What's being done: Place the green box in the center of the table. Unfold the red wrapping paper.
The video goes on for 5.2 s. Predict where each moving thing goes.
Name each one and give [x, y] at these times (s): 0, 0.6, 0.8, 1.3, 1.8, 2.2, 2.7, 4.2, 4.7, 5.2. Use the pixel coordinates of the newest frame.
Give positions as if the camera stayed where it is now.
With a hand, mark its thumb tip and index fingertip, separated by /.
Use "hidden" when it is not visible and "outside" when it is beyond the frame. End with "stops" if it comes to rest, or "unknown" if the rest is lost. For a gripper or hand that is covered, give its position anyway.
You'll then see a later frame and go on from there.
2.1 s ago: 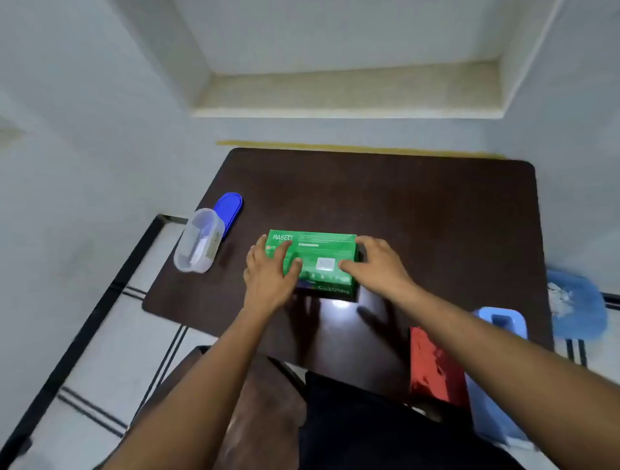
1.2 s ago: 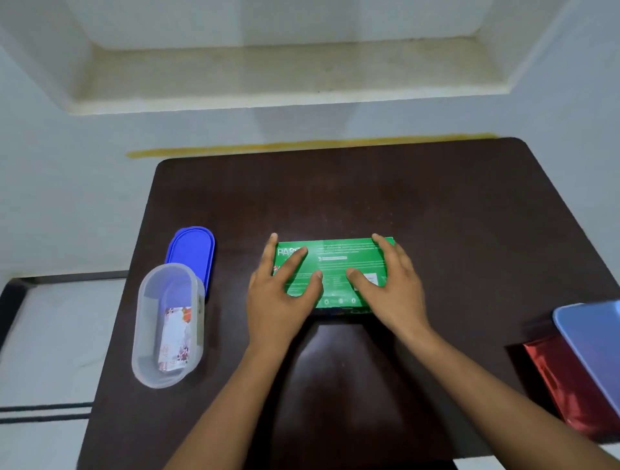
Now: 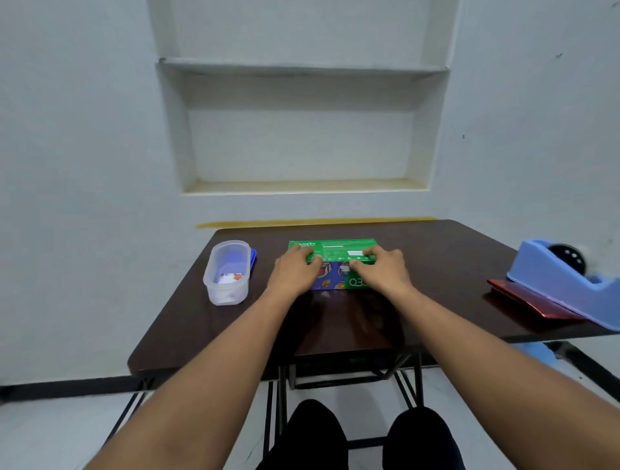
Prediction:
green tissue box: [333, 263] [332, 256] [332, 256] [332, 256] [332, 256] [316, 271] [252, 295] hidden hidden [270, 291]
clear plastic container: [229, 272] [238, 286] [230, 274] [230, 257] [224, 245] stops
red and silver wrapping paper: [531, 300] [531, 300] [531, 300] [531, 300] [531, 300] [531, 300] hidden [533, 306] [504, 288] [361, 230]
blue tape dispenser: [564, 283] [564, 283] [564, 283] [564, 283] [564, 283] [564, 283] hidden [561, 275] [546, 261] [435, 249]
left hand: [318, 256]/[309, 252] [232, 233]/[237, 226] [213, 246]/[211, 255] [214, 238]/[213, 246] [282, 220]/[289, 216] [309, 252]/[311, 239] [238, 267]/[238, 258] [521, 290]/[499, 280] [493, 272]/[478, 266] [346, 218]/[342, 220]
right hand: [352, 259]/[364, 252] [264, 253]/[260, 253] [243, 255]/[245, 263] [238, 240]/[243, 245] [291, 239]/[295, 241] [324, 256]/[332, 253] [261, 268]/[260, 267] [559, 277]/[557, 239] [532, 267]/[543, 223] [423, 257]/[430, 224]

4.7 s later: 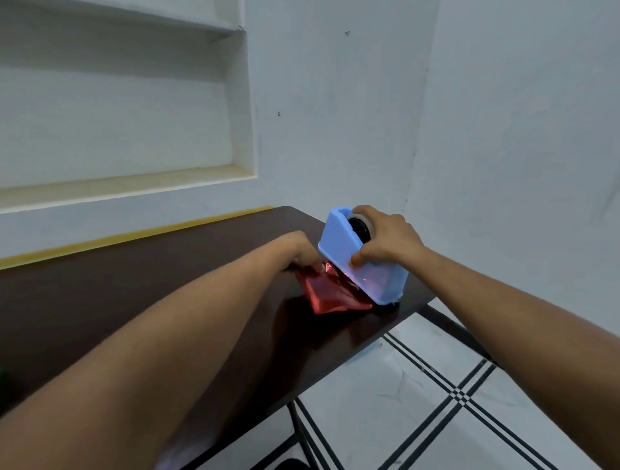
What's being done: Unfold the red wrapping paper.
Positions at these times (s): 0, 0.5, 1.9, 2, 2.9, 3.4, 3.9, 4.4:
red and silver wrapping paper: [331, 290] [123, 268] [92, 309] [88, 318] [69, 313] [83, 329] [69, 315] [153, 308]
blue tape dispenser: [360, 257] [240, 271] [198, 281] stops
left hand: [320, 271]/[306, 268] [113, 247]/[110, 250] [35, 300]/[14, 278] [29, 291]/[19, 291] [70, 281]/[57, 271] [76, 271]/[101, 258] [67, 262]/[75, 270] [106, 260]/[77, 241]
right hand: [351, 263]/[355, 211] [240, 277]/[245, 230] [127, 320]/[117, 320] [128, 323]/[119, 315] [122, 281]/[134, 228] [120, 258]/[112, 245] [124, 299]/[101, 283] [137, 406]/[125, 388]

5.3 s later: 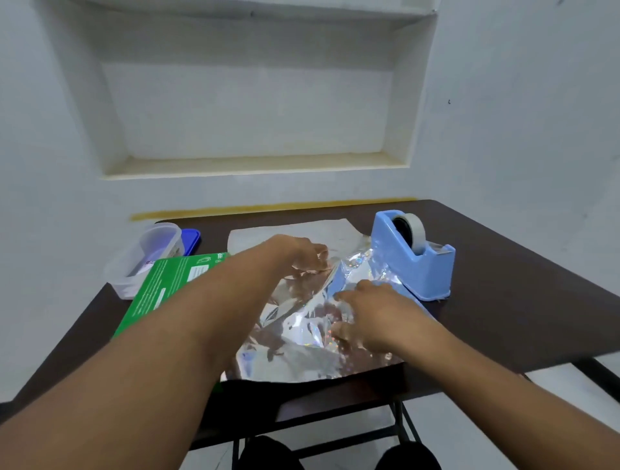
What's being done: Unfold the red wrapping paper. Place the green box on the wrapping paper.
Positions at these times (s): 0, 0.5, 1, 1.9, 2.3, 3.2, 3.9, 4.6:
green tissue box: [170, 286] [170, 286] [170, 286] [170, 286] [169, 352] [307, 252] [301, 268] [300, 248]
red and silver wrapping paper: [315, 302] [332, 299] [332, 299] [310, 307] [317, 326] [317, 326] [317, 326] [320, 316]
blue tape dispenser: [412, 254] [412, 254] [419, 246] [423, 242] stops
left hand: [329, 262]/[321, 256] [350, 261]/[335, 250] [347, 259]/[331, 247] [257, 248]/[244, 239] [236, 285]/[188, 266] [278, 271]/[294, 221] [305, 236]/[296, 218] [292, 231]/[286, 228]
right hand: [331, 325]/[336, 304] [406, 266]/[423, 216] [418, 262]/[441, 237] [278, 281]/[288, 261] [229, 277]/[225, 281] [345, 223]/[366, 234] [329, 236]/[334, 226] [308, 253]/[305, 240]

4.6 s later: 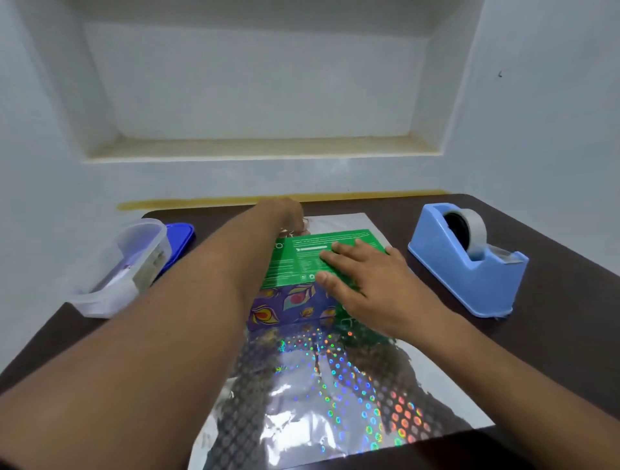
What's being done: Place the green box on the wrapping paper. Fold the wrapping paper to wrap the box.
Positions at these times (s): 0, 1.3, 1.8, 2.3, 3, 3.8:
green tissue box: [312, 276] [298, 319] stops
red and silver wrapping paper: [334, 349] [364, 429] [335, 422] [306, 409] [323, 378] [320, 358]
left hand: [302, 229]/[296, 225] [243, 267]/[270, 256] [222, 254]/[214, 265] [216, 223]/[237, 196] [314, 295]/[311, 266] [321, 295]/[306, 265]
right hand: [321, 273]/[318, 249] [399, 253]/[383, 250] [369, 284]/[361, 251] [346, 282]/[340, 249] [390, 231]/[357, 211] [387, 243]/[372, 235]

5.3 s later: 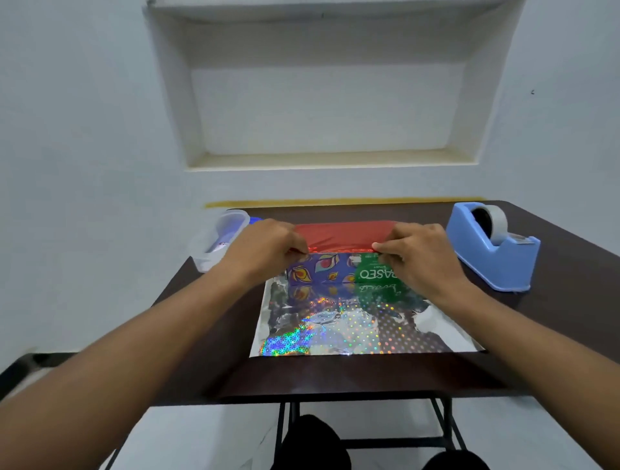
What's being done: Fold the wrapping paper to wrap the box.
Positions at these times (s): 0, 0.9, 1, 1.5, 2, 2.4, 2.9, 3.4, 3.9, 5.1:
red and silver wrapping paper: [349, 291] [347, 293] [347, 293] [346, 292] [351, 291] [352, 292] [352, 291] [354, 291] [356, 289] [361, 280]
blue tape dispenser: [491, 245] [491, 245] [491, 245] [491, 245] [491, 245] [491, 245] [491, 245] [491, 245] [491, 245] [471, 234]
left hand: [299, 253]/[306, 253] [278, 263]/[290, 248] [283, 263]/[286, 253] [294, 243]/[283, 253] [329, 268]/[336, 245] [327, 257]/[328, 253] [319, 260]/[327, 262] [356, 252]/[355, 246] [344, 257]/[345, 246] [377, 250]/[378, 244]
right hand: [381, 259]/[373, 248] [390, 265]/[385, 260] [391, 266]/[386, 259] [389, 261]/[384, 253] [392, 262]/[386, 258] [390, 261]/[382, 255] [391, 266]/[384, 258] [388, 273]/[380, 265] [380, 255]/[382, 248] [478, 247]/[474, 224]

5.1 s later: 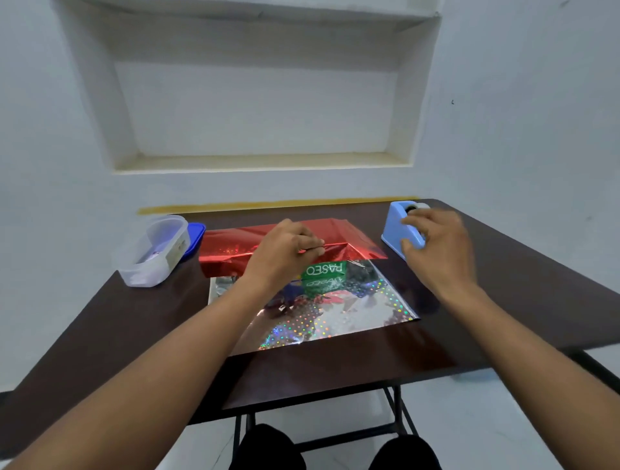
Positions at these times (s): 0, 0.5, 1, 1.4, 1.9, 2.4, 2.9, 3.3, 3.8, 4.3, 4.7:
red and silver wrapping paper: [305, 281] [303, 282] [301, 281] [299, 282] [302, 280] [299, 283] [298, 283] [298, 284] [298, 283] [291, 284] [298, 283]
left hand: [319, 250]/[320, 244] [317, 251]/[318, 244] [316, 252]/[317, 244] [316, 253]/[318, 244] [318, 253]/[319, 246] [308, 252]/[320, 241] [307, 253]/[320, 242] [308, 253]/[320, 243] [307, 253]/[319, 241] [285, 251]/[293, 240] [283, 253]/[292, 242]
right hand: [409, 242]/[405, 220] [402, 261]/[428, 241] [410, 229]/[409, 234] [420, 246]/[420, 241] [419, 239]/[419, 254] [326, 248]/[335, 232] [327, 255]/[349, 253] [329, 267]/[347, 270] [341, 261]/[353, 255] [326, 252]/[324, 239] [409, 226]/[421, 233]

